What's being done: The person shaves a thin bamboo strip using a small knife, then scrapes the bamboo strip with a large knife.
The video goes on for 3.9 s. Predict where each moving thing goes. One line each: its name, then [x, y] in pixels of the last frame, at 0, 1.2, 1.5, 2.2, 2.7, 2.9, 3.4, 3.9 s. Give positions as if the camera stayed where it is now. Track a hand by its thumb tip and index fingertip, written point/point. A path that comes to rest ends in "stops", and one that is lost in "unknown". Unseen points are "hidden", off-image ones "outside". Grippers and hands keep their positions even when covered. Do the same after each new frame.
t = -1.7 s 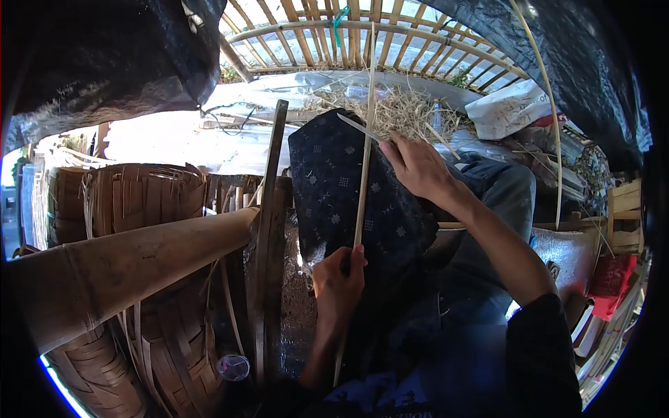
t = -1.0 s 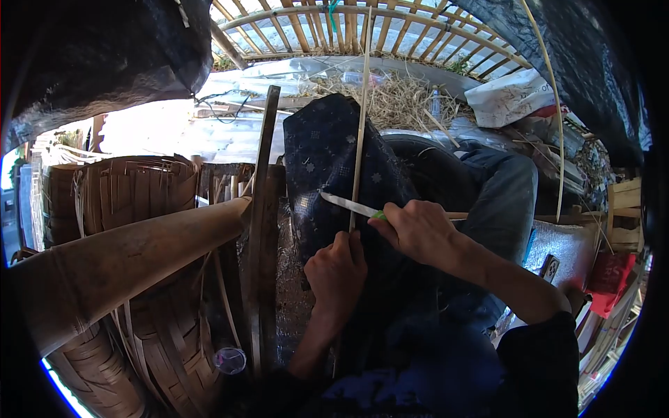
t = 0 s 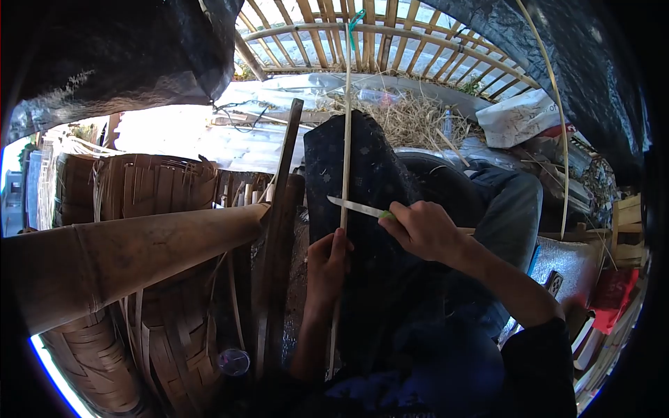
thin bamboo strip: [345, 190] [371, 187] [378, 196] [379, 197] [373, 193] [371, 194] [362, 189] [343, 193]
small green-handled knife: [370, 211] [382, 197] [383, 229] [394, 162] [380, 217] [377, 214] [411, 132] [360, 202]
left hand: [341, 227]/[352, 251] [362, 246]/[357, 261] [372, 247]/[362, 264] [373, 247]/[365, 266] [361, 242]/[363, 262] [363, 246]/[365, 264] [354, 248]/[361, 271] [332, 241]/[343, 259]
right hand: [382, 219]/[402, 220] [395, 208]/[413, 213] [393, 241]/[413, 241] [401, 173]/[421, 183] [389, 226]/[411, 230] [384, 223]/[407, 229] [408, 132]/[413, 139] [370, 210]/[394, 213]

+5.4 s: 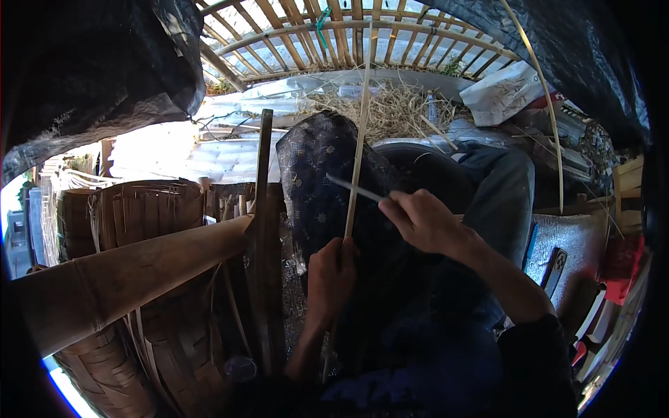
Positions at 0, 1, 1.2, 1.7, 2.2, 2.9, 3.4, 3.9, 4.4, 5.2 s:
thin bamboo strip: [353, 192] [339, 193] [345, 191] [347, 189] [358, 194] [351, 189] [356, 193] [337, 190] [343, 191] [327, 196]
small green-handled knife: [369, 194] [354, 196] [360, 205] [359, 191] [365, 186] [365, 213] [364, 164] [354, 187] [362, 138] [344, 211]
left hand: [349, 239]/[352, 253] [342, 226]/[337, 243] [348, 233]/[344, 245] [347, 231]/[343, 244] [361, 235]/[355, 247] [351, 232]/[347, 243] [357, 233]/[352, 245] [333, 228]/[339, 243] [342, 234]/[347, 249] [328, 230]/[339, 247]
right hand: [382, 202]/[399, 213] [365, 211]/[392, 215] [365, 217]/[391, 222] [369, 198]/[389, 205] [367, 198]/[394, 207] [372, 220]/[397, 225] [368, 173]/[392, 182] [365, 192]/[388, 202] [364, 155]/[385, 160] [355, 218]/[381, 218]

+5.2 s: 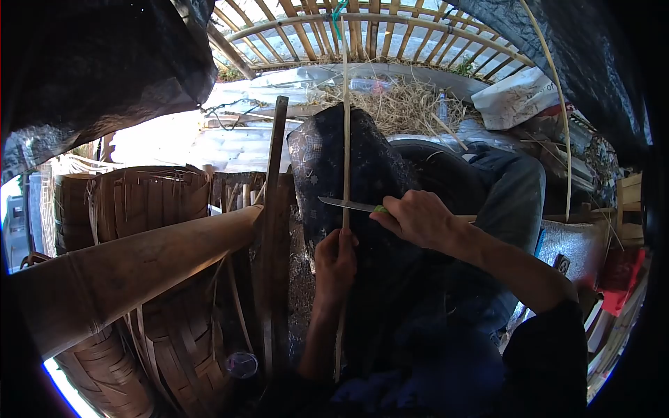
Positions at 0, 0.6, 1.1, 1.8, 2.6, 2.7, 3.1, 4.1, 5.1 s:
thin bamboo strip: [346, 190] [349, 185] [352, 181] [360, 197] [363, 194] [355, 188] [356, 186] [343, 190] [343, 204]
small green-handled knife: [362, 207] [378, 126] [372, 88] [368, 198] [387, 116] [407, 120] [372, 182] [363, 131] [362, 141]
left hand: [346, 226]/[356, 244] [346, 231]/[358, 249] [348, 242]/[360, 265] [359, 244]/[365, 264] [358, 253]/[361, 274] [353, 244]/[357, 267] [355, 245]/[357, 263] [343, 244]/[349, 269] [336, 254]/[343, 281]
right hand: [374, 214]/[399, 216] [373, 136]/[393, 145] [346, 112]/[362, 118] [377, 209]/[402, 213] [390, 120]/[405, 138] [398, 121]/[409, 145] [379, 189]/[402, 195] [363, 137]/[388, 153] [365, 150]/[391, 159]

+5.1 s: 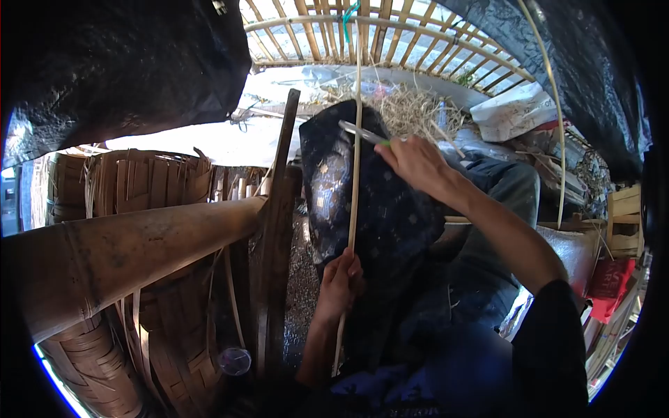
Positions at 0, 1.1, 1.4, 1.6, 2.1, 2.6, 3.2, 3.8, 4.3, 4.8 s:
thin bamboo strip: [354, 196] [361, 185] [363, 187] [363, 187] [363, 189] [363, 186] [367, 188] [386, 195] [371, 191] [365, 181]
small green-handled knife: [373, 138] [393, 173] [388, 200] [382, 197] [371, 169] [363, 148] [381, 203] [408, 135] [385, 162] [422, 127]
left hand: [345, 246]/[351, 274] [348, 221]/[366, 239] [352, 225]/[366, 242] [356, 227]/[368, 243] [357, 227]/[368, 246] [356, 225]/[368, 246] [363, 228]/[375, 248] [379, 249]/[385, 270] [361, 239]/[369, 256] [362, 233]/[372, 253]
right hand: [377, 146]/[400, 157] [409, 179]/[418, 192] [398, 208]/[419, 213] [389, 203]/[412, 208] [377, 177]/[402, 181] [368, 155]/[392, 159] [391, 211]/[415, 212] [409, 145]/[427, 156] [392, 173]/[411, 177] [422, 127]/[423, 136]

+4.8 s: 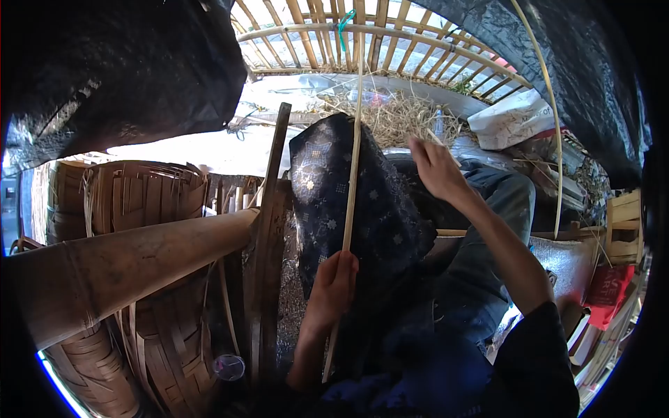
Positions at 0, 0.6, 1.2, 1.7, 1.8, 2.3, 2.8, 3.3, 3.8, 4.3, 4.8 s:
thin bamboo strip: [351, 199] [365, 201] [368, 202] [369, 206] [369, 207] [364, 205] [359, 207] [370, 209] [358, 205] [365, 209] [357, 205]
small green-handled knife: [412, 142] [376, 188] [368, 228] [364, 198] [363, 194] [384, 154] [372, 226] [378, 174] [369, 220] [374, 156] [367, 227]
left hand: [348, 250]/[357, 269] [359, 252]/[360, 266] [365, 254]/[362, 266] [366, 254]/[365, 265] [367, 253]/[365, 265] [358, 251]/[360, 267] [353, 251]/[358, 268] [361, 258]/[365, 276] [352, 253]/[362, 272] [357, 262]/[365, 281] [355, 253]/[350, 259]
right hand: [411, 142]/[413, 151] [385, 196]/[403, 203] [376, 239]/[400, 241] [370, 208]/[394, 211] [369, 203]/[393, 207] [396, 160]/[400, 195] [379, 235]/[402, 240] [384, 186]/[403, 192] [380, 230]/[401, 233] [385, 169]/[399, 180] [376, 237]/[399, 241]

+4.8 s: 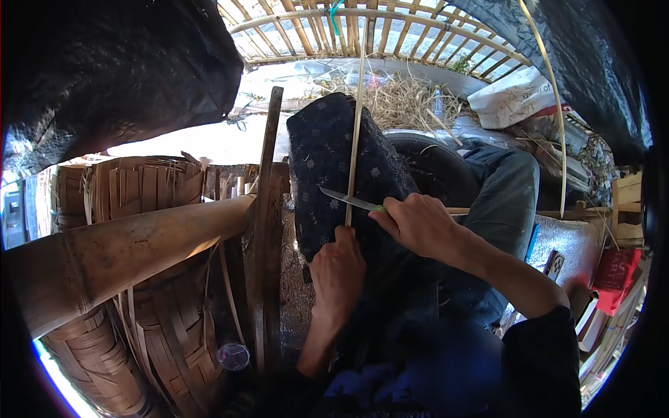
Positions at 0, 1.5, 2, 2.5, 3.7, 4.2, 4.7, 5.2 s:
thin bamboo strip: [352, 182] [365, 187] [364, 182] [347, 184] [345, 176] [352, 180] [351, 177] [348, 176]
small green-handled knife: [363, 204] [365, 195] [357, 162] [358, 195] [351, 195] [357, 192] [347, 177] [370, 189]
left hand: [352, 232]/[348, 239] [368, 233]/[360, 243] [366, 233]/[358, 242] [343, 226]/[348, 244] [342, 227]/[351, 246] [348, 227]/[357, 244] [350, 228]/[360, 247] [343, 227]/[356, 248]
right hand: [372, 214]/[398, 218] [370, 203]/[394, 209] [363, 171]/[387, 176] [368, 197]/[392, 209] [357, 204]/[383, 206] [365, 203]/[389, 205] [352, 186]/[376, 191] [377, 199]/[400, 201]

